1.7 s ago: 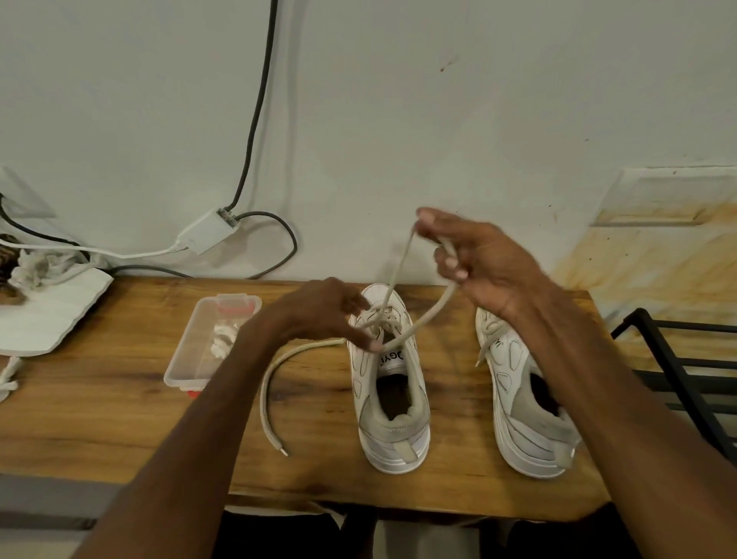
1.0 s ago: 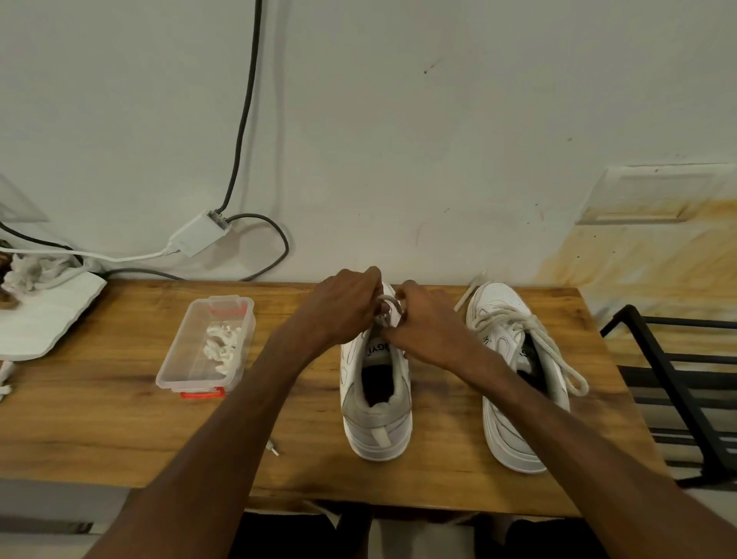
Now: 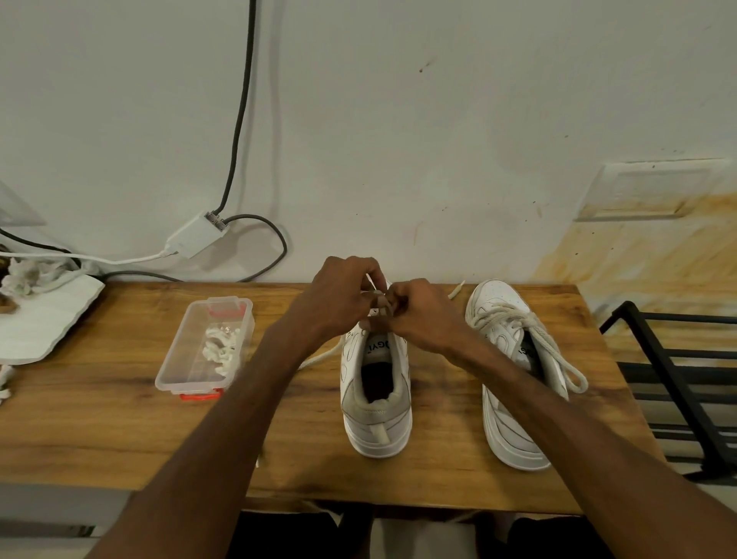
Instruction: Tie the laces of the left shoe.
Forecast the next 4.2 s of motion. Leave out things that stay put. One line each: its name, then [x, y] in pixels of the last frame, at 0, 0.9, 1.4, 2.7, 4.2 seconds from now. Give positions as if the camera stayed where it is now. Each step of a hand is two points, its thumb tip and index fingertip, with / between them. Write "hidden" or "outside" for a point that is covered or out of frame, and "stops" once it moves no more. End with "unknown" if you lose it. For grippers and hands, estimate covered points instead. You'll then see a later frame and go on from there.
off-white shoelace of the left sneaker: [378, 302] [380, 307] [379, 319] [379, 309] [387, 279]
left hand: [375, 293]/[380, 286] [370, 290]/[364, 315] [356, 321]/[349, 321] [313, 229]/[329, 249] [387, 259]/[396, 265]
right hand: [360, 323]/[382, 321] [383, 293]/[404, 282] [426, 327]/[438, 324] [428, 230]/[420, 249] [396, 260]/[385, 262]

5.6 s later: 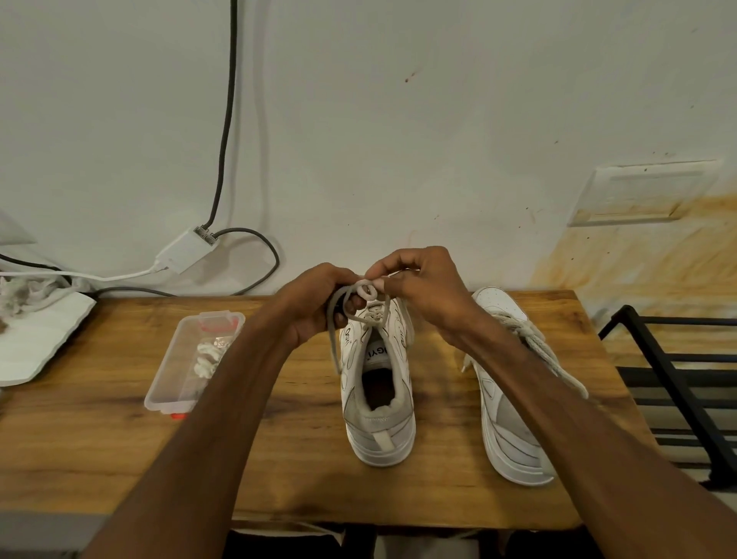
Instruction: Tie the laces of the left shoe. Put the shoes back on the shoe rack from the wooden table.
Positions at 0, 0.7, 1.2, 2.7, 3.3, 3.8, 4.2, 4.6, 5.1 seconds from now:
white left sneaker: [378, 380] [378, 380] [378, 380] [385, 384] [382, 380] [372, 406] [370, 402] [370, 377] [372, 354]
white right sneaker: [512, 390] [512, 390] [512, 390] [512, 390] [460, 410] [471, 432] [469, 428] [459, 384] [484, 331]
off-white shoelace of the left sneaker: [366, 297] [360, 294] [376, 316] [387, 321] [380, 333] [373, 344] [372, 340] [371, 326] [380, 306]
left hand: [360, 284]/[373, 295] [351, 279]/[363, 294] [330, 309]/[343, 311] [369, 296]/[383, 328] [407, 413]/[382, 364] [401, 451]/[383, 416] [400, 443]/[385, 408] [383, 446]/[382, 401] [377, 468]/[384, 425]
right hand: [376, 284]/[372, 275] [370, 266]/[369, 270] [420, 263]/[414, 281] [401, 300]/[409, 301] [418, 362]/[459, 324] [450, 445]/[452, 429] [440, 430]/[446, 410] [443, 427]/[448, 397] [467, 454]/[471, 416]

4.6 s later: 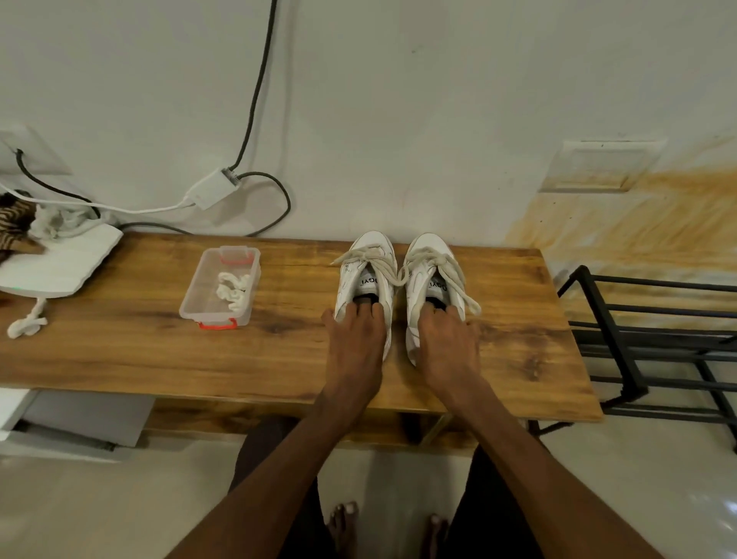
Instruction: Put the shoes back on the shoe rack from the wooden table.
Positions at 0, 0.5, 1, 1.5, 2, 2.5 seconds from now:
white left sneaker: [366, 297] [368, 283] [461, 225] [636, 232] outside outside
white right sneaker: [435, 297] [451, 269] [585, 216] outside outside outside
off-white shoelace of the left sneaker: [370, 258] [379, 236] [493, 148] [702, 154] outside outside
left hand: [373, 353]/[375, 318] [370, 353]/[377, 323] [501, 287]/[492, 250] [733, 281]/[712, 249] outside outside
right hand: [421, 340]/[427, 318] [437, 347]/[442, 323] [581, 328]/[577, 300] outside outside outside

